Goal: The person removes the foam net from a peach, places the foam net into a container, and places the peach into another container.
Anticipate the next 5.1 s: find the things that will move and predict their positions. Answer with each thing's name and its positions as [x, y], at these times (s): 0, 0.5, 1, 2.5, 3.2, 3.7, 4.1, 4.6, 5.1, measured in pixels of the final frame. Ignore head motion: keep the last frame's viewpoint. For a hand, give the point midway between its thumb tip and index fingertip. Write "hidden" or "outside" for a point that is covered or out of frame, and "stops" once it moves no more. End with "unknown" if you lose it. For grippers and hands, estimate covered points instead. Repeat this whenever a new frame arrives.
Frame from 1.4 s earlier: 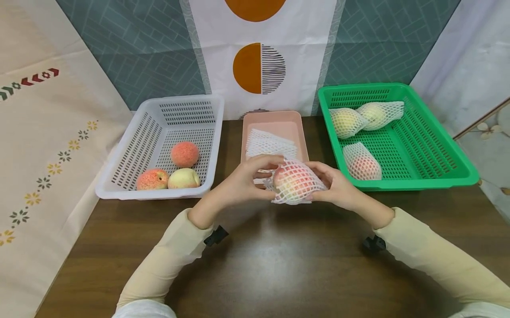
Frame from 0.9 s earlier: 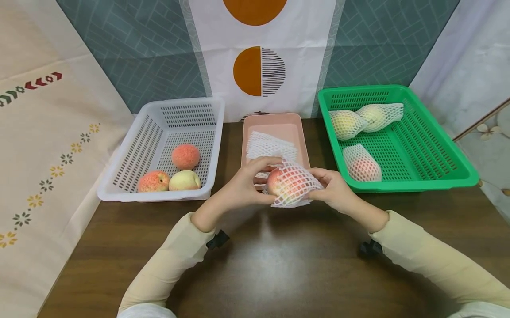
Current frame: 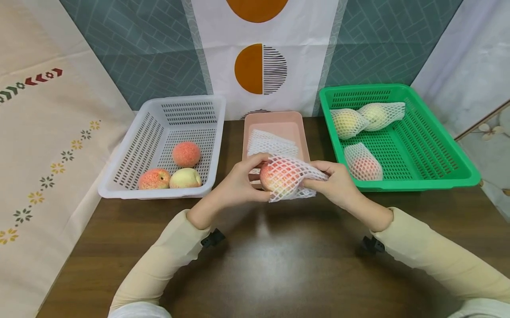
red and yellow peach: [279, 177] [266, 167] [237, 140] [158, 116] [162, 135] [169, 148] [171, 146] [164, 142] [164, 142]
white foam net: [293, 178] [286, 171] [278, 144] [275, 112] [274, 124] [274, 126] [273, 126] [276, 124] [282, 126]
left hand: [271, 179] [258, 169] [232, 138] [146, 111] [157, 133] [166, 143] [164, 141] [157, 130] [170, 113]
right hand: [298, 176] [296, 169] [295, 144] [286, 109] [287, 125] [288, 129] [283, 129] [278, 120] [280, 113]

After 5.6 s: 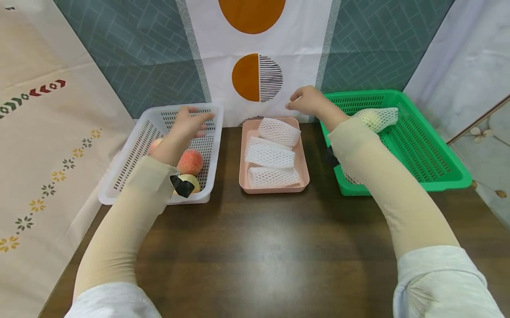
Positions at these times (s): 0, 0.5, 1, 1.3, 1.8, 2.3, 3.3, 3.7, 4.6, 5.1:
pale yellow peach: [369, 119] [369, 119] [369, 119] [369, 119] [369, 119] [367, 120] [371, 125] [372, 127] [374, 131] [375, 132]
white foam net: [377, 118] [377, 118] [377, 118] [377, 118] [377, 118] [367, 119] [372, 125] [373, 127] [374, 132] [375, 133]
left hand: [201, 111] [243, 113] [284, 127] [301, 137] [322, 157] [332, 168] stops
right hand: [287, 102] [315, 85] [341, 88] [355, 90] [369, 101] [369, 110] [370, 119] [369, 123] [371, 132] [372, 133]

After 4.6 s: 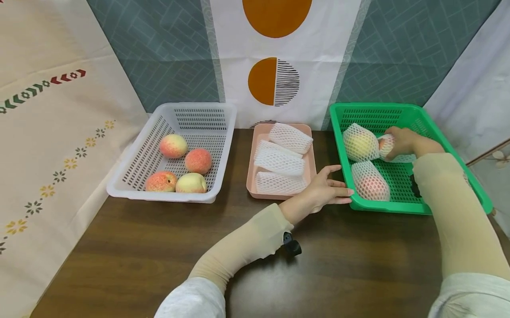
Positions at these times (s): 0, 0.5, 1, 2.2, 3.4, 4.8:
pale yellow peach: [390, 146] [391, 147] [394, 145] [405, 140] [405, 139] [352, 161]
white foam net: [393, 148] [393, 149] [397, 148] [407, 143] [406, 141] [353, 163]
left hand: [346, 178] [347, 179] [347, 178] [347, 177] [346, 178] [340, 165]
right hand: [385, 146] [387, 147] [389, 145] [400, 138] [399, 138] [348, 158]

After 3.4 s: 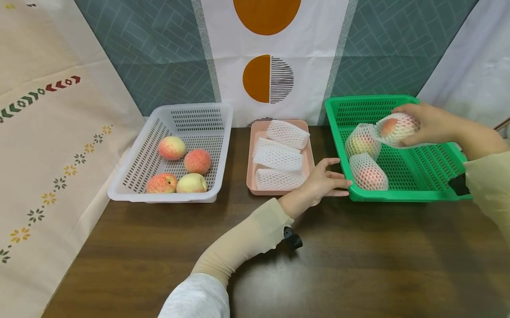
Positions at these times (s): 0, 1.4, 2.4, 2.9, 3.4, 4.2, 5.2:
pale yellow peach: [400, 129] [349, 152] [325, 162] [325, 168] [323, 178] [306, 186] [293, 200]
white foam net: [401, 131] [350, 154] [326, 163] [327, 170] [325, 179] [315, 189] [309, 205]
left hand: [344, 170] [337, 156] [310, 161] [310, 169] [302, 171] [297, 179] [286, 197]
right hand: [394, 128] [345, 149] [327, 160] [326, 164] [323, 174] [313, 184] [308, 199]

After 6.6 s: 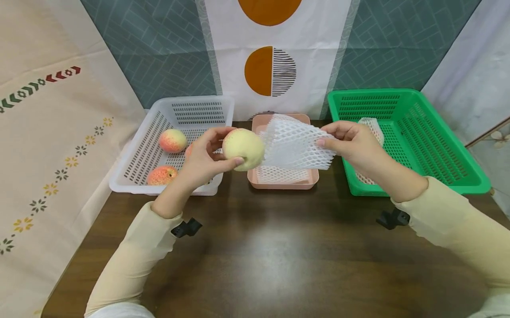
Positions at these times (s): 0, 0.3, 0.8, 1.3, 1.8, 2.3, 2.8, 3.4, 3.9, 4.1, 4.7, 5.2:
pale yellow peach: [243, 149] [217, 134] [171, 126] [161, 134] [167, 145] [168, 150] [176, 153] stops
white foam net: [296, 145] [292, 123] [285, 99] [276, 107] [279, 127] [275, 135] [275, 131] [278, 131] [282, 132] stops
left hand: [235, 145] [210, 129] [166, 121] [154, 129] [160, 143] [162, 147] [169, 152] [165, 154] [167, 135] [178, 128] [231, 116] [276, 120]
right hand: [314, 139] [312, 120] [304, 97] [291, 105] [290, 123] [287, 137] [288, 135] [291, 130] [291, 121] [296, 112] [333, 92] [360, 95]

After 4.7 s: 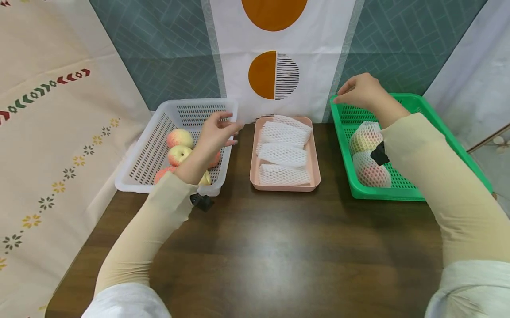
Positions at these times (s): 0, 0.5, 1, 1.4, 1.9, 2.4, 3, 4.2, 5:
yellowish peach in foam net: [366, 139] [366, 139] [366, 139] [366, 139] [368, 139] [366, 139] [366, 139] [371, 135] [379, 124]
left hand: [235, 118] [279, 123] [313, 137] [338, 156] [350, 170] stops
right hand: [335, 96] [361, 99] [374, 109] [370, 120] [367, 129] [365, 132] [363, 141] [365, 131] [376, 114]

